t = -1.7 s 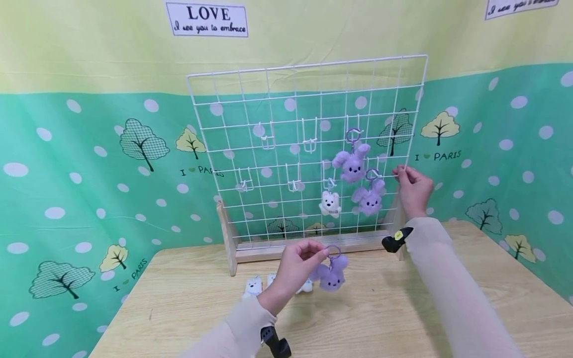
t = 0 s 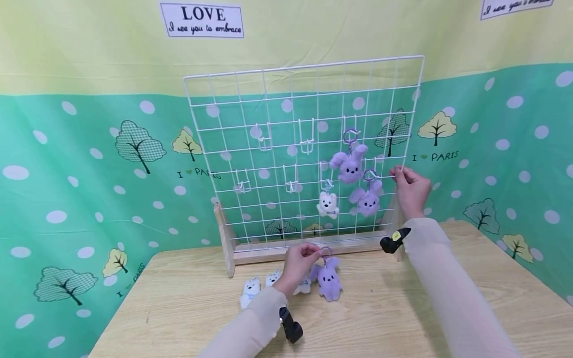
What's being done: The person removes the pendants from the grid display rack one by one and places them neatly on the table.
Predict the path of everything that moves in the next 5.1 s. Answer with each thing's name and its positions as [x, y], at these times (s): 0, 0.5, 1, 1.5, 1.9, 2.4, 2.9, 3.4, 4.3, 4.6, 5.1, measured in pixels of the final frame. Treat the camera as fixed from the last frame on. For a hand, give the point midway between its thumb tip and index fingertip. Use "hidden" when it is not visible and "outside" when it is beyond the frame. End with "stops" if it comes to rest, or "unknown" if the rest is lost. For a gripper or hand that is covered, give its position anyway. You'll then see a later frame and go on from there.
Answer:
white bear pendant: [328, 205] [328, 205] [328, 205] [328, 205] [328, 205] [333, 205] [335, 206] [338, 213] [335, 250] [332, 267] [329, 306]
left hand: [319, 254] [317, 259] [316, 237] [324, 192] [325, 187] [327, 186] [330, 187] [333, 194] [329, 232] [325, 250] [322, 290]

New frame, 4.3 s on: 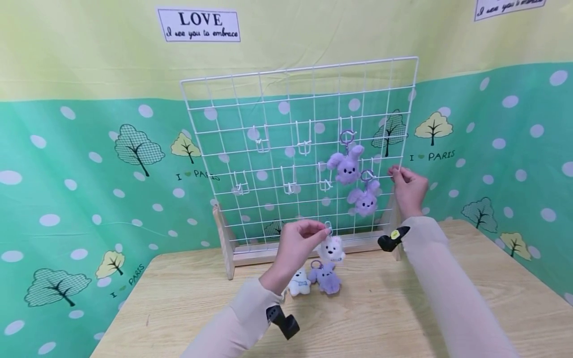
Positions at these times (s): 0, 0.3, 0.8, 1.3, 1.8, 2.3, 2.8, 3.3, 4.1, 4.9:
white bear pendant: [332, 250] [329, 266] [327, 306] [327, 332] [329, 322] [328, 317] stops
left hand: [327, 232] [322, 250] [320, 290] [323, 316] [326, 301] [320, 295] [318, 295] [315, 287] [329, 209] [337, 145]

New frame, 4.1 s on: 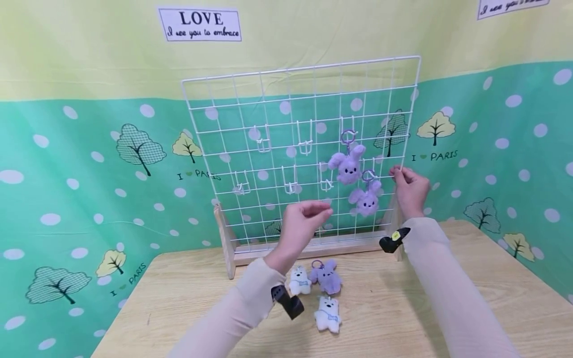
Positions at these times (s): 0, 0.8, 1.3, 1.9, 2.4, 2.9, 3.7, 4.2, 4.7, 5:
purple bunny pendant: [348, 167] [348, 167] [348, 167] [352, 166] [351, 165] [354, 164] [341, 194] [316, 231] [293, 267] [288, 290]
left hand: [330, 209] [338, 145] [339, 138] [343, 135] [341, 133] [346, 129] [334, 160] [307, 199] [284, 239] [276, 264]

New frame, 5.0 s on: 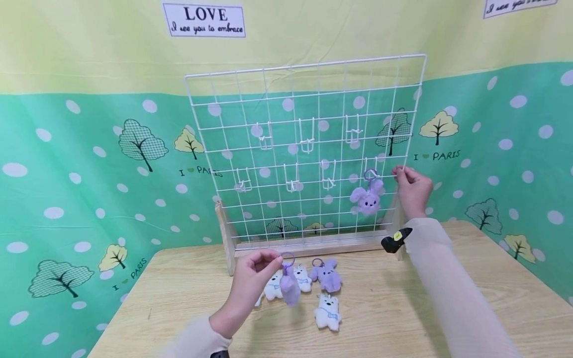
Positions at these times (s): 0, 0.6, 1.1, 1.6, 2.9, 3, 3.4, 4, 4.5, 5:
purple bunny pendant: [289, 287] [283, 339] [295, 329] [290, 319] [299, 320] stops
left hand: [278, 262] [274, 308] [292, 299] [284, 289] [292, 273] [295, 268] [321, 231] [348, 200] [364, 192] [367, 181]

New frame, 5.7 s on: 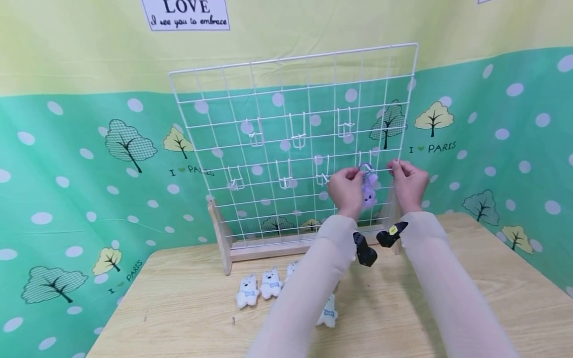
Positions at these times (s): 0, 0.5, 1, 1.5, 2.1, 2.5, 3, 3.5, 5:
purple bunny pendant: [369, 193] [370, 193] [372, 192] [369, 195] [357, 210] [328, 230] [295, 264] [273, 291] [263, 324]
left hand: [361, 169] [361, 167] [365, 166] [362, 167] [350, 178] [322, 199] [288, 235] [263, 266] [251, 297]

